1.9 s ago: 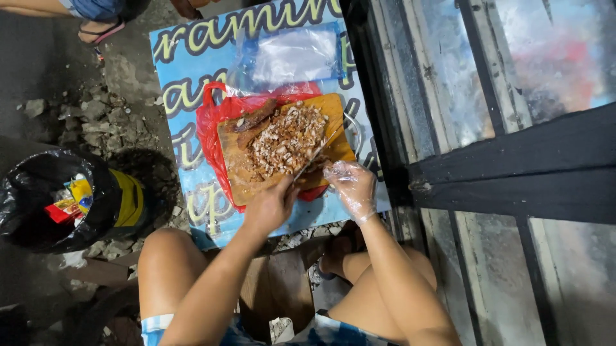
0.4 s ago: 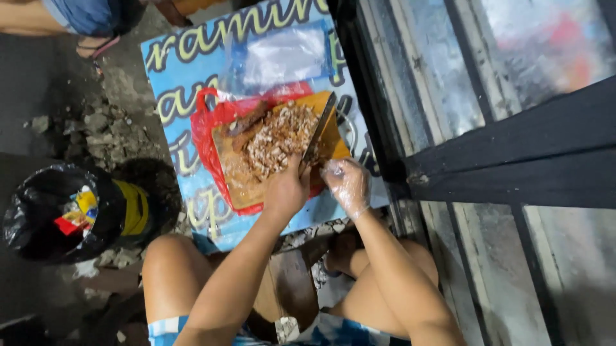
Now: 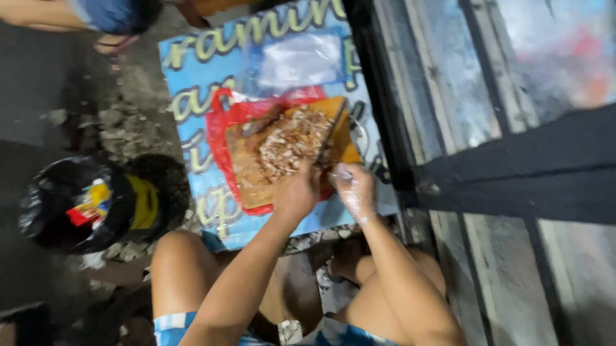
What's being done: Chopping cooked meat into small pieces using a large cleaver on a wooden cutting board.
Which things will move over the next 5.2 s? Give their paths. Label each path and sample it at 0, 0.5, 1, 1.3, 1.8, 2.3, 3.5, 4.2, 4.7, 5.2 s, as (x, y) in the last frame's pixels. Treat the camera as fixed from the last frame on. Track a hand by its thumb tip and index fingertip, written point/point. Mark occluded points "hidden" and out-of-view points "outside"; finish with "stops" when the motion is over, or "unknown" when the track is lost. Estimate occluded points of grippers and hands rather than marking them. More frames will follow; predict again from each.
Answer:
large metal cleaver: (329, 135) (334, 127) (326, 136) (321, 137) (328, 136) (315, 146) (328, 129) (321, 139) (322, 145) (329, 129)
left hand: (319, 174)/(309, 174) (318, 184)/(311, 171) (313, 187)/(306, 177) (310, 187)/(304, 177) (315, 186)/(310, 176) (304, 191)/(298, 185) (320, 167)/(312, 161) (317, 170)/(310, 167) (322, 180)/(315, 173) (319, 185)/(312, 173)
right hand: (334, 172)/(338, 167) (336, 166)/(340, 167) (340, 168)/(341, 165) (339, 167)/(344, 162) (345, 162)/(345, 160) (348, 167)/(350, 161) (340, 169)/(344, 165) stops

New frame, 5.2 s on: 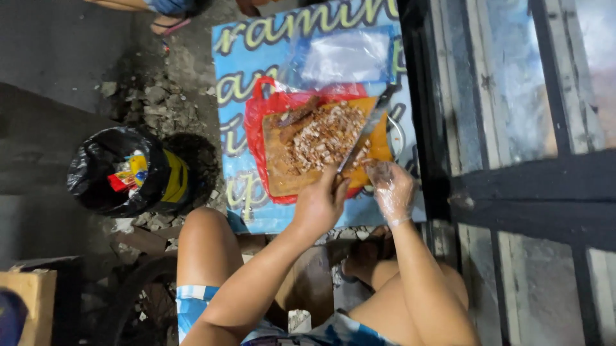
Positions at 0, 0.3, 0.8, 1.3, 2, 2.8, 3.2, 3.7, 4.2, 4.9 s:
large metal cleaver: (368, 129) (366, 125) (374, 114) (370, 110) (366, 129) (365, 129) (366, 130) (347, 153) (368, 149) (370, 126)
left hand: (350, 184)/(344, 171) (346, 189)/(340, 175) (358, 170)/(349, 156) (354, 170)/(346, 157) (348, 170)/(342, 161) (349, 169)/(342, 162) (347, 172)/(339, 168) (332, 190)/(327, 183) (348, 190)/(342, 179) (349, 182)/(343, 172)
right hand: (371, 167)/(377, 169) (371, 168)/(375, 175) (371, 170)/(376, 166) (372, 169)/(376, 168) (375, 166)/(379, 169) (377, 168)/(380, 169) (376, 168)/(380, 169) (384, 170)/(390, 163) (386, 172)/(394, 167) (369, 175)/(371, 170)

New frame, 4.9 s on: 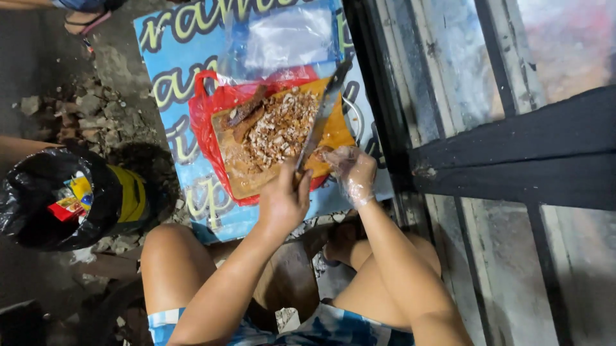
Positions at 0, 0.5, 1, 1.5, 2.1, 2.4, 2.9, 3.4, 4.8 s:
large metal cleaver: (323, 113) (328, 128) (330, 124) (308, 111) (134, 136) (123, 137) (130, 136) (144, 137) (334, 108)
long slab of cooked meat: (247, 107) (247, 107) (247, 107) (247, 107) (247, 107) (218, 107) (226, 121) (241, 114) (241, 114)
left hand: (311, 176)/(304, 165) (315, 174)/(306, 170) (314, 172)/(305, 170) (299, 170)/(292, 165) (149, 184)/(149, 179) (138, 181)/(140, 176) (141, 180)/(143, 177) (156, 179)/(158, 179) (321, 168)/(313, 160)
right hand: (334, 162)/(335, 156) (334, 154)/(335, 150) (329, 158)/(333, 151) (322, 160)/(327, 154) (236, 109)/(235, 99) (220, 109)/(215, 101) (229, 115)/(223, 115) (333, 125)/(340, 121) (327, 161)/(332, 163)

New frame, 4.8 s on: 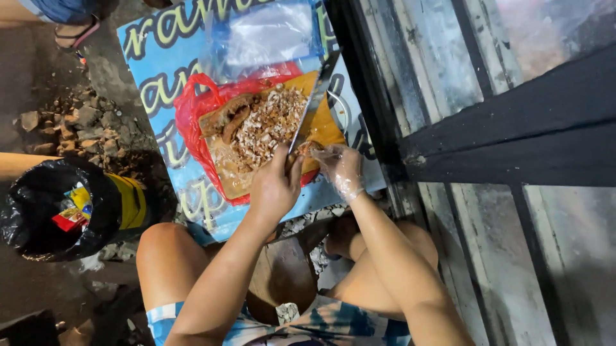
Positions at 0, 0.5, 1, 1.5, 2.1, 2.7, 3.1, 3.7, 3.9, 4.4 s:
large metal cleaver: (314, 101) (308, 119) (310, 114) (315, 121) (319, 106) (318, 115) (313, 111) (312, 125) (305, 124) (316, 114)

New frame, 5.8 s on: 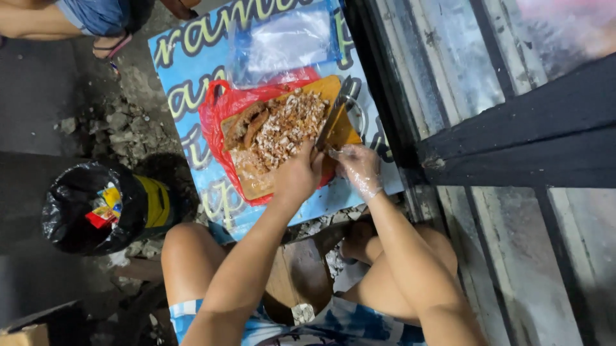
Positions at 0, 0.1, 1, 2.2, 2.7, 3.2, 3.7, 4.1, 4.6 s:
large metal cleaver: (333, 113) (334, 103) (333, 118) (328, 111) (310, 116) (310, 122) (315, 123) (317, 129) (305, 120)
left hand: (324, 156)/(317, 149) (323, 157)/(316, 150) (319, 163)/(310, 160) (321, 160)/(313, 155) (305, 173)/(297, 163) (301, 167)/(294, 162) (299, 167)/(294, 160) (302, 168)/(296, 159) (293, 168)/(287, 162)

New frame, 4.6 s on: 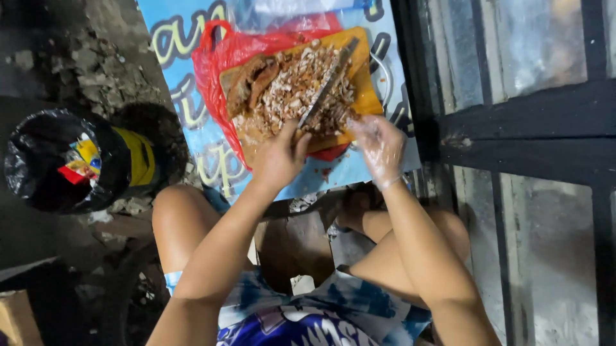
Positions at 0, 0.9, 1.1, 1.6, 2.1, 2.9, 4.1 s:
large metal cleaver: (328, 83) (247, 97) (250, 96) (280, 98) (367, 82) (354, 77) (356, 95)
small chunk of cooked meat: (349, 117) (331, 114) (331, 114) (331, 114) (345, 123) (344, 116) (344, 125)
left hand: (310, 138)/(302, 131) (242, 156)/(239, 150) (241, 153)/(239, 147) (268, 158)/(262, 155) (335, 144)/(331, 127) (333, 133)/(327, 123) (332, 147)/(327, 137)
right hand: (354, 126)/(360, 121) (302, 140)/(300, 138) (300, 190)/(292, 186) (335, 129)/(342, 124) (352, 122)/(356, 121) (347, 155)/(349, 152) (351, 125)/(357, 123)

